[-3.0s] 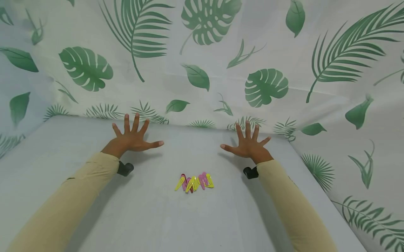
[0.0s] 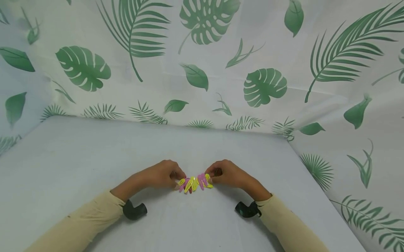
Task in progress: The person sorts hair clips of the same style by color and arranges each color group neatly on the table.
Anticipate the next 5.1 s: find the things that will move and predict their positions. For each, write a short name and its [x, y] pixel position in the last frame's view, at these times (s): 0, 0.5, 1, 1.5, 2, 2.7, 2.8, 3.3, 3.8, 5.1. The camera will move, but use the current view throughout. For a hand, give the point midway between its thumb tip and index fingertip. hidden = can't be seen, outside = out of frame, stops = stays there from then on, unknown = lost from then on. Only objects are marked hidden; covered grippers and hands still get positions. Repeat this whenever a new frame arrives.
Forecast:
yellow snap hair clip: [181, 183] [181, 185] [181, 184] [181, 171] [179, 151] [181, 145] stops
yellow snap hair clip: [208, 180] [209, 180] [209, 179] [210, 172] [206, 160] [198, 150] [197, 148] [190, 144] stops
left hand: [188, 182] [186, 184] [189, 184] [191, 168] [188, 149] [189, 143] [189, 142] [191, 141] [191, 140] [191, 144]
right hand: [214, 178] [215, 178] [215, 177] [215, 169] [212, 156] [205, 147] [204, 145] [198, 141] [196, 141] [198, 139]

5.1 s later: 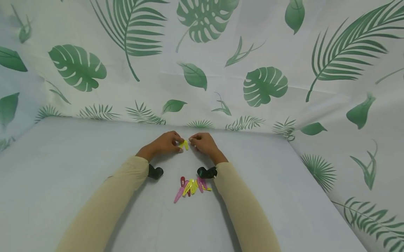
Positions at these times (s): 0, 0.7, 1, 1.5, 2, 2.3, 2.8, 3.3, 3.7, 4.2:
yellow snap hair clip: [187, 188] [187, 188] [187, 188] [187, 188] [187, 188] [187, 188] [187, 188] [188, 187] [189, 186] [187, 179]
right hand: [197, 139] [198, 139] [198, 143] [200, 152] [200, 165] [199, 172] [198, 179] [194, 184] [196, 181] [200, 174]

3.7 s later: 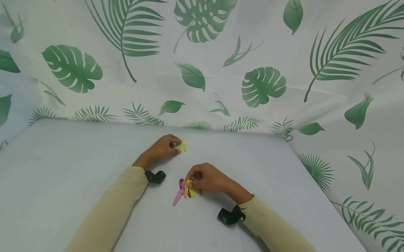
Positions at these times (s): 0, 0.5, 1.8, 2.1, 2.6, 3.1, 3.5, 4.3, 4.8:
yellow snap hair clip: [188, 188] [186, 181] [197, 169] [198, 165] [198, 155] [195, 148] [192, 146] stops
right hand: [194, 183] [198, 176] [202, 164] [204, 159] [204, 150] [202, 143] [199, 141] [196, 142] [196, 142]

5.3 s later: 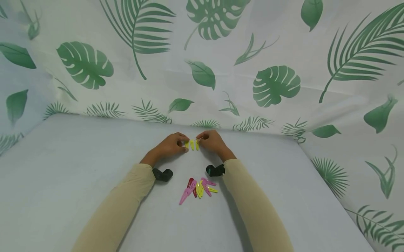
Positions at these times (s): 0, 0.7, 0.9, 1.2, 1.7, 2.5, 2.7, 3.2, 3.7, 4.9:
yellow snap hair clip: [201, 189] [201, 189] [201, 189] [201, 189] [201, 189] [201, 189] [201, 189] [200, 186] [200, 185] [205, 174]
right hand: [205, 140] [202, 142] [203, 146] [203, 153] [202, 163] [204, 176] [203, 179] [200, 186] [204, 186] [210, 171]

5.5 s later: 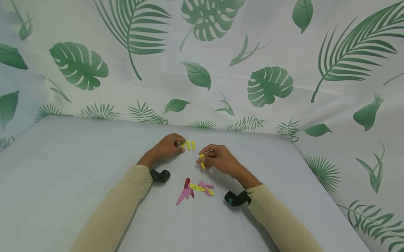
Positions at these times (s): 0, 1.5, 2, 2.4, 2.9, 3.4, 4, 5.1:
yellow snap hair clip: [202, 161] [201, 146] stops
right hand: [208, 157] [206, 142] [205, 142] [205, 142] [206, 139] [207, 141] [206, 143] [208, 167]

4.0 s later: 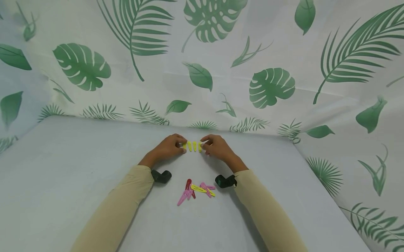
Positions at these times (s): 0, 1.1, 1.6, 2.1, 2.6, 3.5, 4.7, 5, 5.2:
yellow snap hair clip: [198, 189] [198, 189] [198, 189] [196, 187] [198, 186] [203, 179] [207, 160] [209, 154] [210, 151]
right hand: [208, 144] [209, 168] [204, 179] [203, 186] [203, 185] [207, 174] [212, 156] [214, 151] [214, 148]

